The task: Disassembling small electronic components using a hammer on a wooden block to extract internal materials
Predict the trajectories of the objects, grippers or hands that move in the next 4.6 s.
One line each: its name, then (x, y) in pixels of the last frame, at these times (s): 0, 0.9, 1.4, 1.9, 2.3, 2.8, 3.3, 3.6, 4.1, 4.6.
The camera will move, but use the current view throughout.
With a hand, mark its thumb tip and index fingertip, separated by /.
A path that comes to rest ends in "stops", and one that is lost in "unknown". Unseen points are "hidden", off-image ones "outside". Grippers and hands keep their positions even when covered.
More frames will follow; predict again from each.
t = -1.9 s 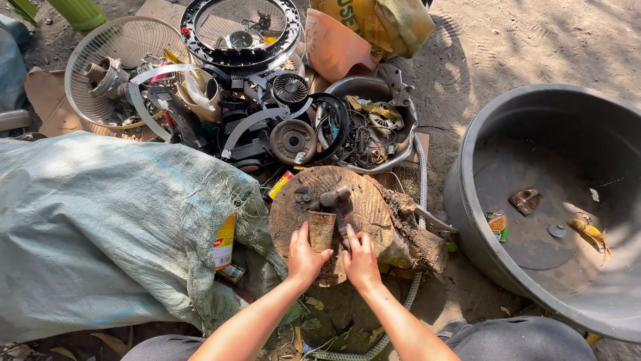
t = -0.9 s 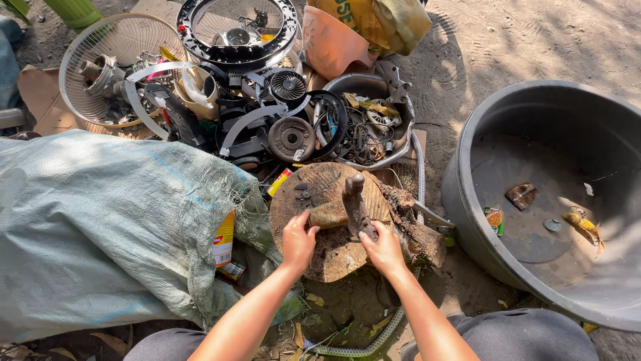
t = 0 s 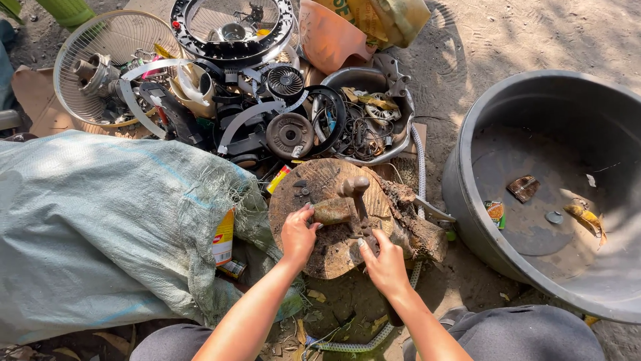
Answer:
metal ball-peen hammer: (367, 229) (366, 226) (359, 238) (359, 239) (364, 235) (354, 244) (360, 244) (369, 238) (367, 250) (366, 249)
right hand: (362, 245)/(371, 229) (359, 239)/(361, 235) (358, 252)/(361, 252) (357, 253)/(359, 251) (357, 248)/(359, 242) (354, 260)/(355, 253) (355, 255)/(361, 250) (362, 248)/(369, 239) (366, 265)/(369, 256) (367, 263)/(370, 260)

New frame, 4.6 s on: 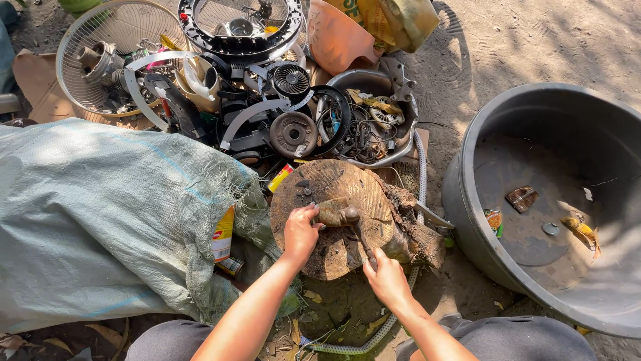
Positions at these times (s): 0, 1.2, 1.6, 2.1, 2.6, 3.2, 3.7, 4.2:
metal ball-peen hammer: (367, 251) (373, 231) (364, 237) (361, 241) (366, 245) (378, 237) (361, 250) (377, 228)
right hand: (367, 264)/(370, 262) (365, 240)/(366, 235) (357, 250)/(362, 248) (358, 257)/(360, 251) (360, 259)/(363, 264) (369, 248)/(373, 257) (356, 264)/(358, 269) (365, 239)/(369, 239)

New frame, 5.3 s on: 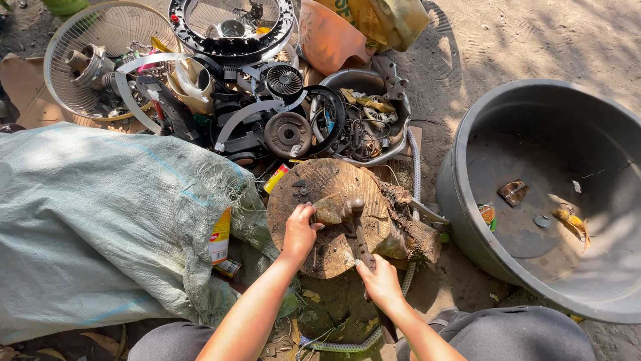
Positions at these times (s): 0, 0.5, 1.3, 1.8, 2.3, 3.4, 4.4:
metal ball-peen hammer: (364, 251) (362, 249) (360, 248) (357, 240) (357, 238) (358, 238) (367, 236)
right hand: (360, 266)/(362, 271) (359, 263)/(361, 264) (357, 262)/(359, 266) (353, 255)/(355, 261) (349, 252)/(351, 260) (348, 253)/(356, 258) (357, 249)/(362, 258)

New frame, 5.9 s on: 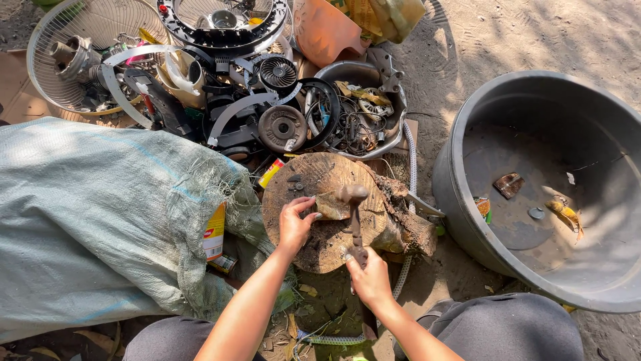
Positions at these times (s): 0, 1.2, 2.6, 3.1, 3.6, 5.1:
metal ball-peen hammer: (358, 247) (361, 235) (355, 248) (363, 237) (374, 229) (376, 230)
right hand: (350, 260)/(349, 259) (350, 248)/(356, 248) (356, 263)/(358, 261) (362, 252)/(360, 244) (365, 246)/(368, 247) (369, 246)/(371, 248)

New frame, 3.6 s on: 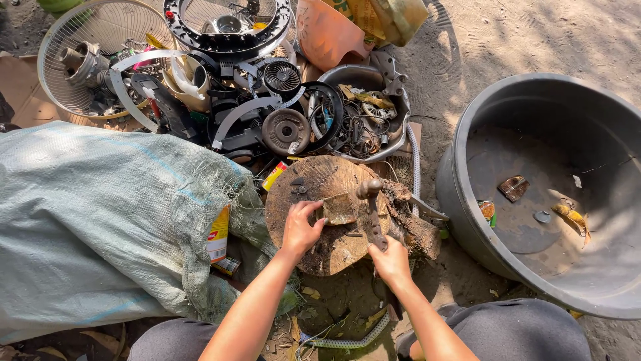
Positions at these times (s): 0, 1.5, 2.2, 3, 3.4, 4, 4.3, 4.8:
metal ball-peen hammer: (377, 232) (379, 234) (375, 226) (366, 231) (360, 237) (353, 242) (366, 239) (359, 246)
left hand: (325, 221)/(321, 204) (333, 224)/(319, 192) (328, 226)/(320, 204) (331, 227)/(311, 202) stops
right hand: (368, 250)/(371, 250) (372, 249)/(374, 252) (362, 241)/(369, 236) (353, 245)/(359, 248) (353, 253)/(356, 255) (348, 260)/(352, 261) (355, 253)/(360, 256) (358, 264)/(356, 266)

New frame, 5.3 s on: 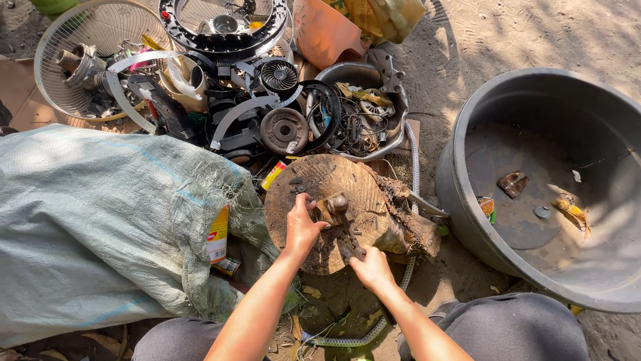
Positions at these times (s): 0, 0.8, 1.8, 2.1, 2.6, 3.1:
metal ball-peen hammer: (355, 245) (354, 240) (368, 225) (365, 224) (353, 228) (358, 241)
rusty tin can: (332, 210) (331, 210) (334, 210) (325, 206) (314, 188) (336, 202)
left hand: (329, 226)/(310, 199) (327, 225)/(310, 199) (330, 231)/(316, 196) (323, 225)/(310, 197) (318, 204)/(293, 184) (335, 221)/(316, 195)
right hand: (351, 261)/(354, 263) (352, 257)/(354, 259) (363, 240)/(368, 238) (360, 241)/(368, 225) (351, 247)/(363, 222) (355, 218)/(364, 199)

